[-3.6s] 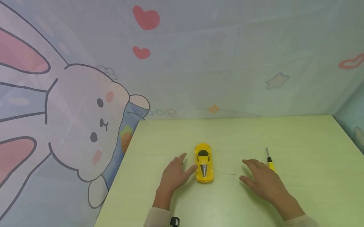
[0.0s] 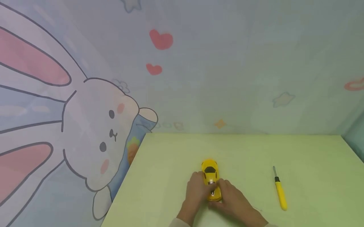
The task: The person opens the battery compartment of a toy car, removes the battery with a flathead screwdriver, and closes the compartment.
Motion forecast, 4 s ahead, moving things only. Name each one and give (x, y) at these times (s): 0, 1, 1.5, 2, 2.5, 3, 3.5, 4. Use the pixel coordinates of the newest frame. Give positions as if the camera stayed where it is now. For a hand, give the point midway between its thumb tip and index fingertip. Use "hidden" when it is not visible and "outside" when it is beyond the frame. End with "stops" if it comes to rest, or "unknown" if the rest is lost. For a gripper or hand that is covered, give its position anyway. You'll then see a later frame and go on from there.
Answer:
left hand: (207, 176) (204, 171) (201, 166) stops
right hand: (209, 191) (211, 186) (212, 185) (214, 186) (215, 187) (217, 187) stops

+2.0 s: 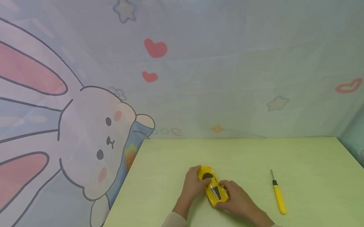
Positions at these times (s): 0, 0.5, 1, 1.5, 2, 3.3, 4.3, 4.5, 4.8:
yellow toy car: (213, 186) (214, 187) (215, 187) (215, 188) (216, 187) (221, 187) stops
left hand: (202, 168) (203, 169) (203, 171) (203, 172) (202, 171) (207, 178) (209, 181) stops
right hand: (213, 190) (213, 191) (216, 191) (217, 193) (217, 192) (228, 184) stops

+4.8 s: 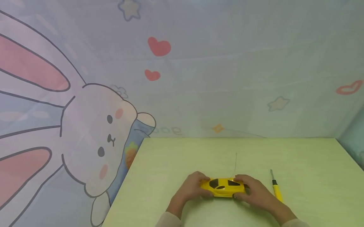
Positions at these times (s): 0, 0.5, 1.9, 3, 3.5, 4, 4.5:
left hand: (209, 182) (207, 181) (203, 181) (201, 176) (200, 174) (199, 174) (202, 176)

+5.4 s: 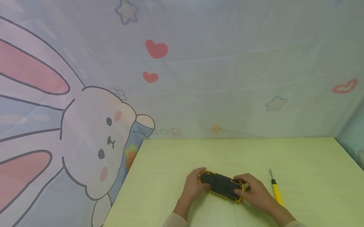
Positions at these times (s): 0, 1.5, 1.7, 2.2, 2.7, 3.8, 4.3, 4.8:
left hand: (205, 173) (212, 173) (214, 174) (215, 175) (217, 177) (219, 182) stops
right hand: (229, 179) (231, 188) (231, 189) (231, 190) (228, 182) (228, 182) (227, 181) (224, 178)

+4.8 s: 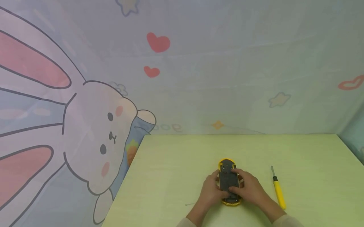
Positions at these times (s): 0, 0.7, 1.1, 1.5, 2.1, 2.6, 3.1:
black battery cover: (229, 180) (228, 179) (228, 179) (229, 179) (229, 178) (239, 176) (247, 176)
right hand: (226, 175) (226, 174) (226, 174) (227, 171) (228, 169) (238, 167) (246, 169)

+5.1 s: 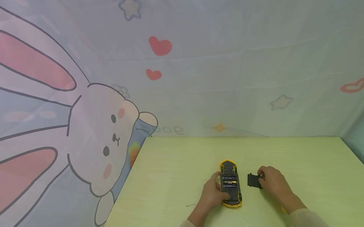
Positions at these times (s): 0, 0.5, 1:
yellow-handled screwdriver: (283, 209) (283, 209) (279, 189)
right hand: (253, 173) (260, 170) (266, 176)

